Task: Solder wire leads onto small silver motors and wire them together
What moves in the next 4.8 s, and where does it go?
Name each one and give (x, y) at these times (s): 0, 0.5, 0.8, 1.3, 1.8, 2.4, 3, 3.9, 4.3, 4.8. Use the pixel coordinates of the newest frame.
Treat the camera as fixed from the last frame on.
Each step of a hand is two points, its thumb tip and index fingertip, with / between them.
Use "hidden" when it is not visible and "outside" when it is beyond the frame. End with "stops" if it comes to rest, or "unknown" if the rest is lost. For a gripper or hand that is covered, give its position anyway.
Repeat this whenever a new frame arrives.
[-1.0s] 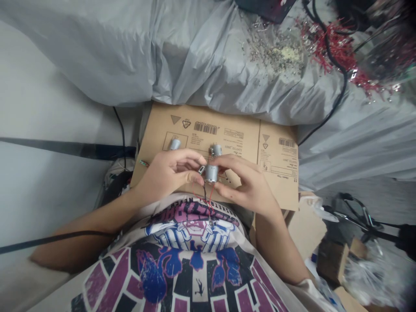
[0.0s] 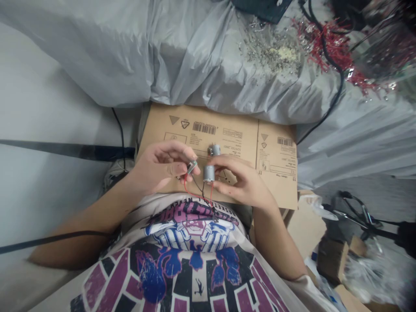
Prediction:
left hand: (192, 168)/(192, 160) (203, 178)/(201, 167) (200, 176)/(197, 167) (188, 163)/(185, 154) (196, 169)/(192, 157) (210, 178)/(201, 166) (207, 178)/(203, 159) (205, 175)/(203, 165) (209, 173)/(201, 165) (206, 171)/(197, 162)

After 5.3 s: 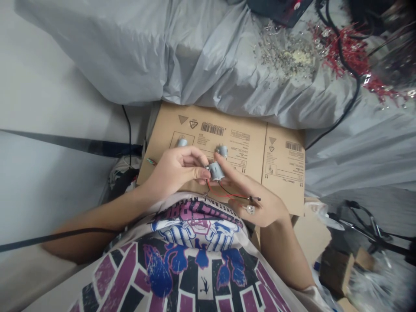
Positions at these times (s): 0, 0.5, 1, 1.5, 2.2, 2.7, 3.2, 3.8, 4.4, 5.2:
small silver motor with wires and USB board: (216, 172) (216, 174) (217, 171) (216, 169) (219, 166) (223, 162) (226, 165) (221, 167) (212, 180) (215, 183)
left hand: (219, 175)/(206, 167) (218, 178)/(205, 168) (218, 180)/(208, 167) (217, 176)/(206, 167) (216, 170)/(210, 162) (212, 169)/(212, 159) (212, 168)/(212, 159) (211, 165)/(210, 156) (214, 176)/(215, 165) (211, 182)/(218, 177)
right hand: (228, 205)/(218, 156) (230, 193)/(215, 160) (218, 186)/(213, 156) (215, 183)/(218, 161) (218, 181)/(224, 159) (220, 177)/(226, 157) (221, 175)/(221, 155) (219, 178)/(213, 161) (216, 186)/(216, 166) (220, 188)/(218, 168)

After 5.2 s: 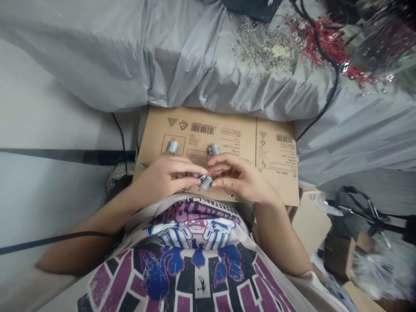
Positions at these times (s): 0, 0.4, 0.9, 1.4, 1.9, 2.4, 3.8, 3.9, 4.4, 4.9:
small silver motor with wires and USB board: (206, 182) (207, 180) (207, 177) (207, 177) (205, 175) (206, 177) (199, 164) (199, 163) (196, 160) (193, 151)
left hand: (203, 181)/(209, 176) (205, 180)/(209, 178) (207, 179)/(206, 175) (207, 180)/(207, 171) (202, 177)/(206, 164) (203, 180)/(205, 167) (205, 174)/(201, 156) (203, 173)/(201, 154) (198, 166)/(197, 150) (194, 156)/(196, 142)
right hand: (211, 187)/(209, 167) (213, 181)/(213, 166) (212, 178)/(212, 165) (213, 178)/(213, 166) (210, 179)/(211, 167) (209, 180)/(211, 169) (206, 168)/(208, 172) (207, 166)/(208, 172) (201, 172)/(205, 176) (226, 156)/(224, 152)

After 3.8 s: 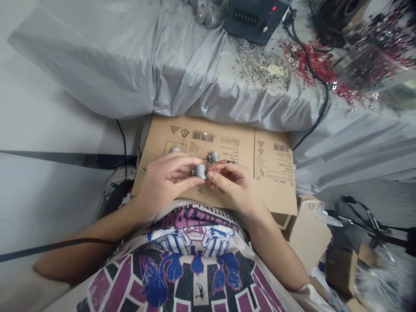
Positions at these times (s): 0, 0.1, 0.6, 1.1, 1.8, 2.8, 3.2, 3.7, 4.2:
small silver motor with wires and USB board: (200, 171) (200, 170) (196, 166) (194, 158) (196, 155) (198, 176) (182, 184) (181, 185) (185, 186)
left hand: (205, 181)/(202, 164) (203, 179)/(202, 162) (199, 173)/(198, 158) (194, 163)/(197, 150) (194, 160)/(203, 148) (200, 162)/(213, 141) (174, 163)/(194, 158) (179, 190)/(187, 177) (182, 190)/(188, 179)
right hand: (206, 175)/(208, 179) (207, 173)/(208, 179) (202, 178)/(205, 183) (226, 163)/(224, 159) (227, 161)/(220, 154) (226, 167)/(219, 161) (199, 188)/(193, 179) (191, 180)/(178, 174) (199, 189)/(194, 189)

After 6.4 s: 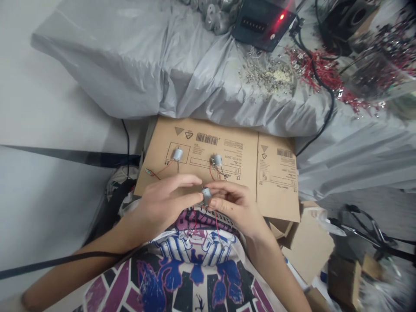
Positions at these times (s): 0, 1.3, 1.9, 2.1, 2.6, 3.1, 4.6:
small silver motor with wires and USB board: (207, 196) (208, 181) (201, 150) (199, 151) (193, 154) (191, 155) (189, 159)
right hand: (207, 205)/(206, 188) (208, 190)/(211, 176) (196, 157)/(203, 145) (194, 158)/(200, 146) (193, 161)/(191, 151) (194, 162)/(189, 156) (192, 165)/(187, 157)

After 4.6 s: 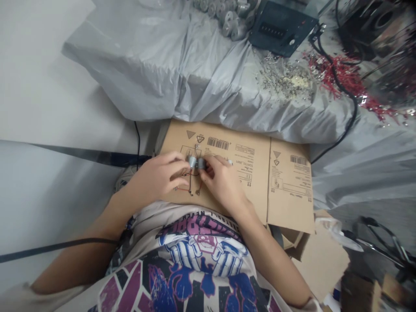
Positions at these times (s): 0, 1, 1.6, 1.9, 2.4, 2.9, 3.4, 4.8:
left hand: (188, 174)/(190, 170) (182, 174)/(192, 165) (181, 177)/(187, 173) (181, 180)/(186, 179) (184, 187)/(188, 186) (184, 187)/(190, 187) (187, 164)/(198, 158) (189, 168)/(200, 161)

